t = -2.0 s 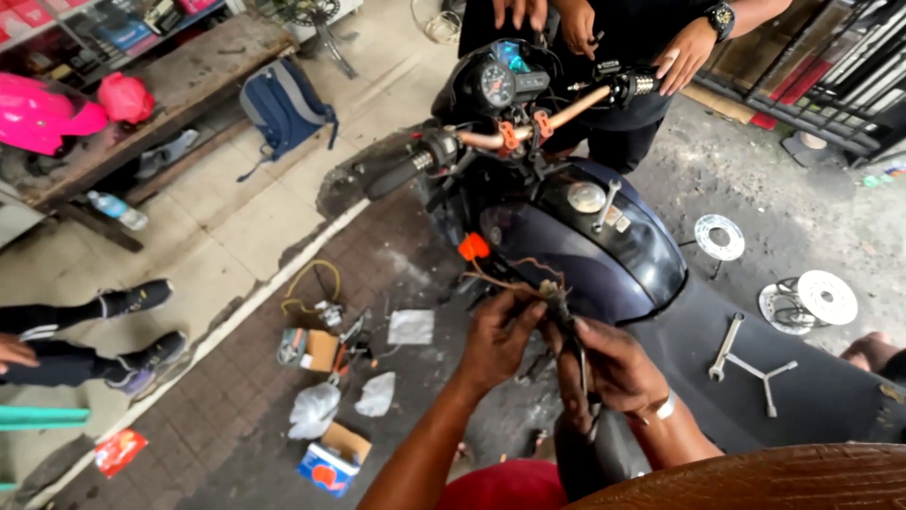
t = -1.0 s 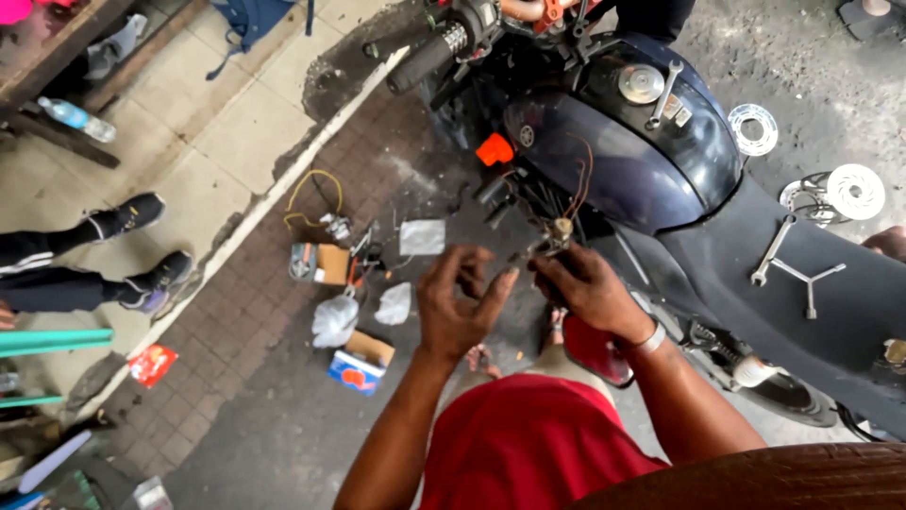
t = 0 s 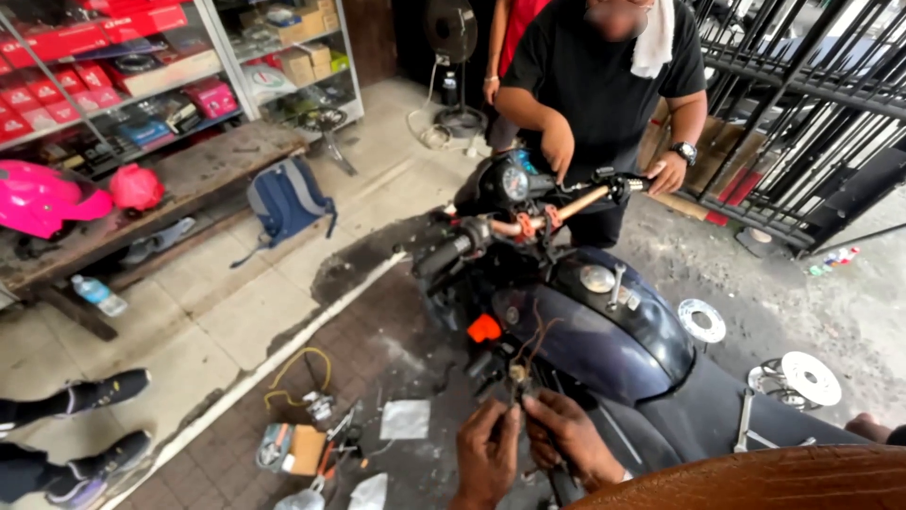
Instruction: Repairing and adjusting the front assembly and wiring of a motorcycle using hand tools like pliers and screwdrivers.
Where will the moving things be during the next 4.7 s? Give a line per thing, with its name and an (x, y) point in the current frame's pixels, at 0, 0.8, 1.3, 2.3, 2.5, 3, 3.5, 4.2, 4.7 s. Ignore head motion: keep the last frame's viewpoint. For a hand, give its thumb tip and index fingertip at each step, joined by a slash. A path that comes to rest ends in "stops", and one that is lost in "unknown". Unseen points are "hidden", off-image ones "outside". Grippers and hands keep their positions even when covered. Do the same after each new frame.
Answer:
black motorcycle side mirror with wires: (535, 432) (539, 448) (526, 411) (558, 465) (537, 479) (514, 501) (553, 455) (541, 473) (536, 482)
left hand: (514, 411)/(507, 434) (505, 405)/(494, 387) (502, 427)/(493, 455) (470, 499)/outside outside (428, 395)/(422, 401) (434, 474)/(451, 477) (390, 422)/(391, 432) (509, 445)/(486, 417)
right hand: (525, 398)/(532, 414) (528, 396)/(527, 416) (523, 420)/(528, 409) (539, 435)/(536, 437) (524, 481)/(514, 463) (504, 506)/(498, 507) (530, 425)/(534, 432) (536, 432)/(530, 443) (541, 418)/(517, 417)

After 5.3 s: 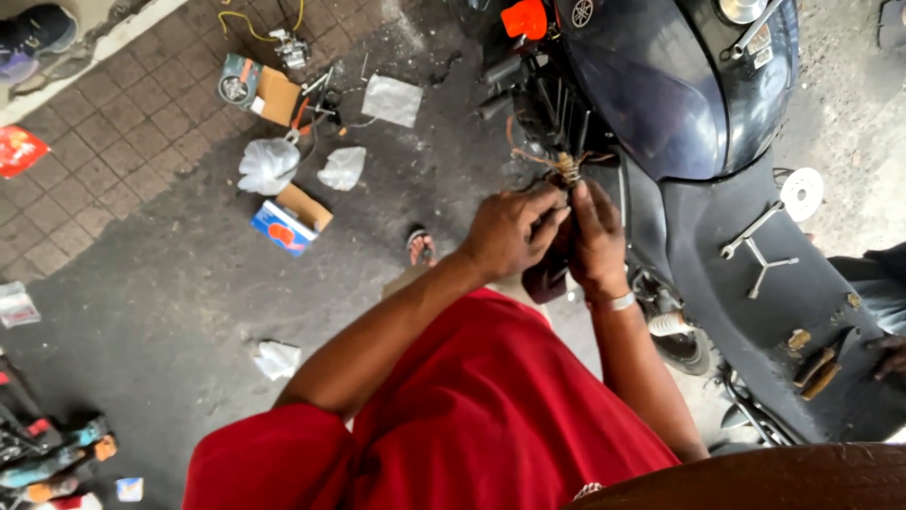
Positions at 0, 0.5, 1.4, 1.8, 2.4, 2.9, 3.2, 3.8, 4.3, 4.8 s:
black motorcycle side mirror with wires: (553, 241) (531, 237) (525, 239) (550, 222) (514, 226) (464, 248) (461, 233) (462, 200) (447, 208) (470, 243)
left hand: (564, 209)/(562, 208) (538, 205)/(532, 189) (518, 222)/(519, 213) (543, 221)/(532, 198) (511, 209)/(513, 196) (449, 230)/(441, 229) (446, 248)/(435, 241) (463, 196)/(466, 196) (464, 220)/(448, 207) (465, 254)/(455, 256)
right hand: (587, 186)/(569, 197) (556, 186)/(540, 177) (542, 185)/(538, 187) (542, 191)/(565, 188) (509, 154)/(526, 162) (443, 154)/(459, 166) (467, 136)/(472, 154) (481, 159)/(485, 143) (457, 215)/(466, 208) (464, 253)/(469, 246)

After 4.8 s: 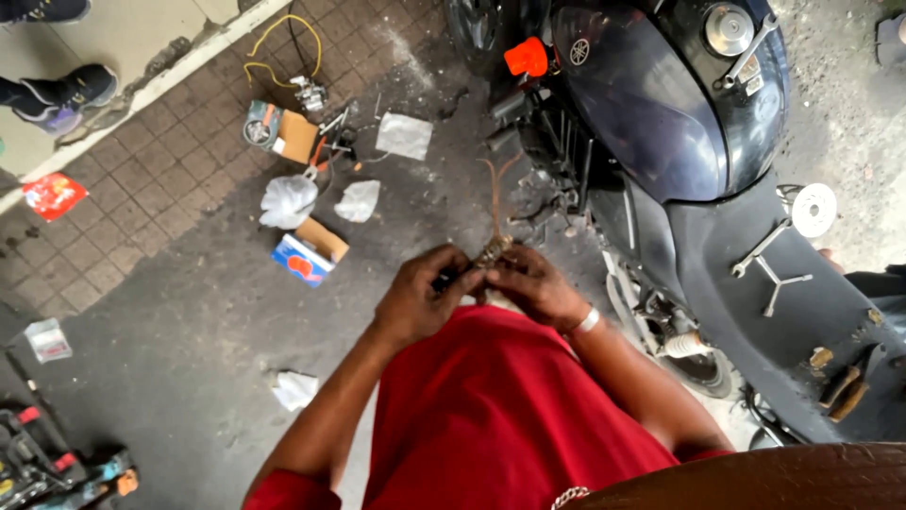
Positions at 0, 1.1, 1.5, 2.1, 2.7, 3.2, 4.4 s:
black motorcycle side mirror with wires: (481, 265) (433, 322) (411, 277) (456, 280) (583, 262) (779, 262) (823, 274)
left hand: (476, 276)/(467, 278) (393, 326)/(401, 313) (371, 258)/(382, 240) (397, 222)/(426, 192) (545, 217)/(547, 169) (738, 189)/(732, 173) (824, 227)/(833, 211)
right hand: (476, 275)/(480, 269) (550, 334)/(539, 348) (519, 255)/(515, 246) (467, 252)/(456, 256) (570, 262)/(569, 272) (803, 242)/(745, 257) (825, 218)/(787, 233)

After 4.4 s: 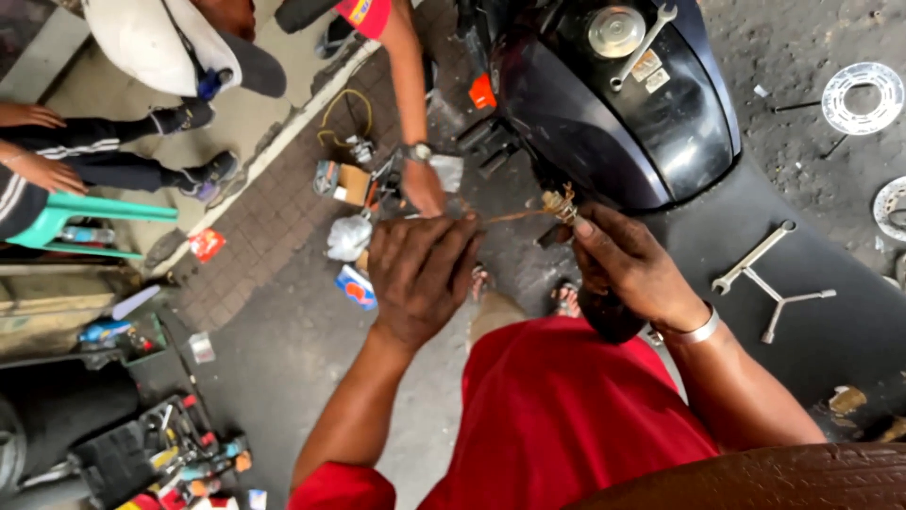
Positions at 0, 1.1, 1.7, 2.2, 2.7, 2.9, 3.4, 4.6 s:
black motorcycle side mirror with wires: (597, 283) (592, 273) (580, 249) (589, 248) (603, 238) (595, 241) (634, 282) (538, 291)
left hand: (479, 236)/(474, 221) (532, 245)/(517, 233) (547, 221)/(532, 213) (557, 224)/(555, 225) (494, 240)/(463, 209) (514, 296)/(483, 266) (609, 248)/(600, 243) (432, 300)/(433, 301)
right hand: (584, 224)/(561, 242) (564, 229)/(553, 233) (558, 234)/(555, 227) (574, 226)/(562, 241) (589, 223)/(578, 238) (580, 235)/(574, 234) (558, 303)/(555, 296) (516, 254)/(521, 281)

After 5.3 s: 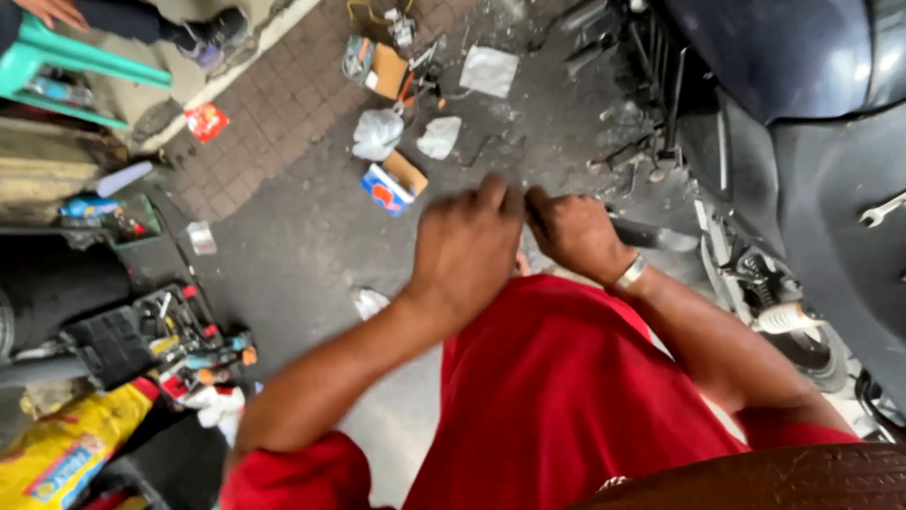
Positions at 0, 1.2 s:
black motorcycle side mirror with wires: (616, 231) (510, 270)
left hand: (505, 222)/(503, 205) (481, 73)/(469, 82)
right hand: (529, 220)/(533, 208) (489, 267)/(487, 263)

